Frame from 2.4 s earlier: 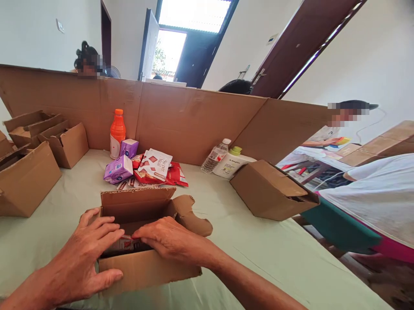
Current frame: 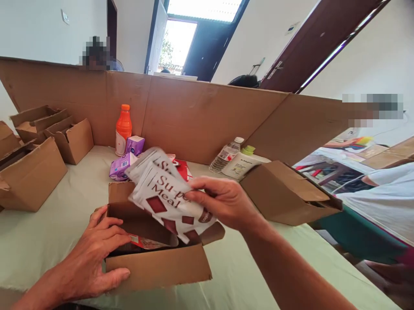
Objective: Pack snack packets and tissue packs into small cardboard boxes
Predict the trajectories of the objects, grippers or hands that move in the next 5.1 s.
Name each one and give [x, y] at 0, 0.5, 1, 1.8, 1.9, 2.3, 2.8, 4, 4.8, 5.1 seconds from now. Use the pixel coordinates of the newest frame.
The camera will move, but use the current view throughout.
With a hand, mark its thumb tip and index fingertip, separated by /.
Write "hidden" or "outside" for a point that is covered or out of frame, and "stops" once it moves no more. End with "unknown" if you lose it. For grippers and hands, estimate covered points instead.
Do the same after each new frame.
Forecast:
bunch of white Super Meal packets: [169, 198] [164, 212] [152, 202] [141, 197] [143, 198] [154, 219] [152, 227] [154, 220] stops
left hand: [123, 269]/[134, 243] [127, 270]/[134, 245] [125, 267]/[133, 242] [129, 271]/[135, 244] [128, 268]/[135, 242] [126, 266]/[134, 244] [125, 264]/[134, 243] [126, 264]/[134, 244] [123, 259]/[135, 241] [123, 259]/[134, 240]
right hand: [180, 192]/[184, 195] [187, 204]/[183, 211] [165, 183]/[162, 189] [159, 185]/[155, 192] [164, 186]/[160, 193] [171, 209]/[171, 216] [164, 218]/[161, 223] [168, 201]/[163, 206] [164, 208]/[159, 212] [165, 206]/[161, 211]

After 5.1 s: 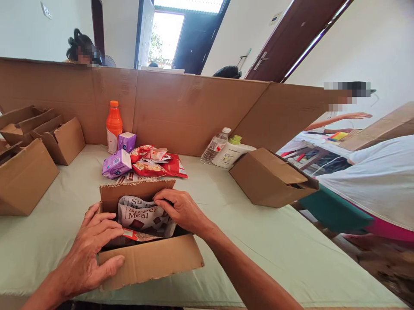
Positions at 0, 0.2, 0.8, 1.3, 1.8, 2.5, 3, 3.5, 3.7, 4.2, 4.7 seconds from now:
left hand: [117, 253]/[126, 235] [116, 253]/[127, 235] [117, 253]/[126, 235] [116, 251]/[126, 235] [115, 252]/[124, 235] [115, 250]/[126, 234] [116, 250]/[125, 236] [118, 253]/[127, 239] [119, 255]/[127, 240] [128, 254]/[134, 236] [107, 248]/[115, 220]
right hand: [156, 200]/[153, 205] [157, 200]/[153, 201] [155, 206]/[153, 210] [155, 207]/[151, 205] [157, 204]/[155, 208] [156, 204]/[155, 208] [156, 211]/[154, 217] [156, 210]/[150, 214] [156, 214]/[150, 218] [155, 228]/[153, 234] [198, 203]/[191, 198]

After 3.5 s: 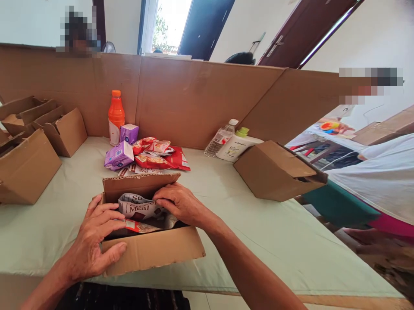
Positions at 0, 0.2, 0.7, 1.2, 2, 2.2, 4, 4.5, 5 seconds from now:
small cardboard box with notched flaps: [149, 226] [148, 228] [149, 225] [150, 224] [153, 222] [150, 229] hidden hidden [150, 210]
bunch of white Super Meal packets: [142, 209] [142, 212] [144, 214] [148, 205] [148, 205] [148, 205] hidden hidden [152, 206]
red and beige snack packet: [141, 227] [141, 229] [144, 226] [143, 222] [147, 219] [142, 226] hidden hidden [149, 224]
left hand: [120, 242]/[129, 228] [121, 244]/[129, 230] [130, 243]/[136, 226] [109, 236]/[117, 210] [121, 221]/[128, 211] [116, 227]/[117, 233] unknown
right hand: [157, 201]/[151, 205] [157, 206]/[151, 209] [156, 219]/[155, 225] [200, 195]/[193, 189] [198, 190]/[191, 188] [171, 223]/[162, 224] [157, 166]/[152, 162] [143, 181]/[144, 170] [155, 170]/[151, 171]

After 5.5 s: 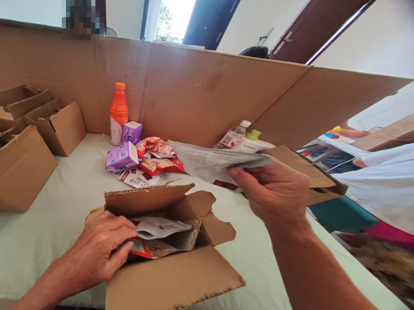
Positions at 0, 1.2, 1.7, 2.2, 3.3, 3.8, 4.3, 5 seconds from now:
small cardboard box with notched flaps: [163, 243] [160, 253] [163, 248] [163, 250] [162, 245] [154, 244] [146, 227] [153, 232]
bunch of white Super Meal packets: [160, 227] hidden [149, 234] [152, 237] [157, 238] [157, 227] stops
white Super Meal packet: [217, 165] hidden [233, 261] [149, 216] [151, 217] [152, 212] stops
red and beige snack packet: [157, 248] [140, 257] [147, 256] [147, 257] [147, 255] [149, 246] stops
left hand: [128, 239]/[140, 241] [129, 243]/[138, 252] [130, 241]/[136, 250] stops

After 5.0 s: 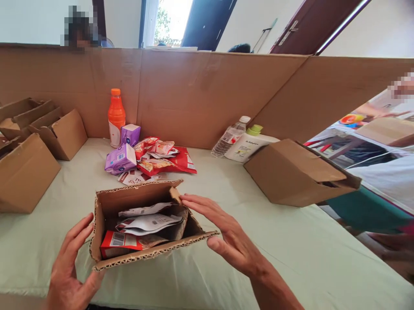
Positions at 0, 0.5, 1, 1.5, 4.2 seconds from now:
small cardboard box with notched flaps: [144, 228] [146, 225] [143, 223] [144, 223] [185, 227]
left hand: [96, 254]/[91, 225] [109, 258]/[110, 225] [108, 250]/[111, 227] [106, 247]/[111, 228] [129, 242]/[150, 224]
right hand: [208, 239]/[184, 201] [216, 197]/[188, 186] [188, 219]/[179, 213] [193, 214]/[173, 217] [222, 226]/[207, 208]

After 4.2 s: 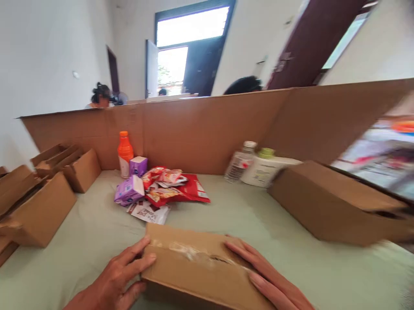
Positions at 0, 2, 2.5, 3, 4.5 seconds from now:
small cardboard box with notched flaps: [201, 269] [401, 278] stops
small empty cardboard box: [39, 211] [39, 211] [23, 219] [58, 256] hidden
left hand: [134, 278]/[152, 257] [115, 237]/[118, 219] [52, 204]/[49, 190] [57, 250]/[70, 242] unknown

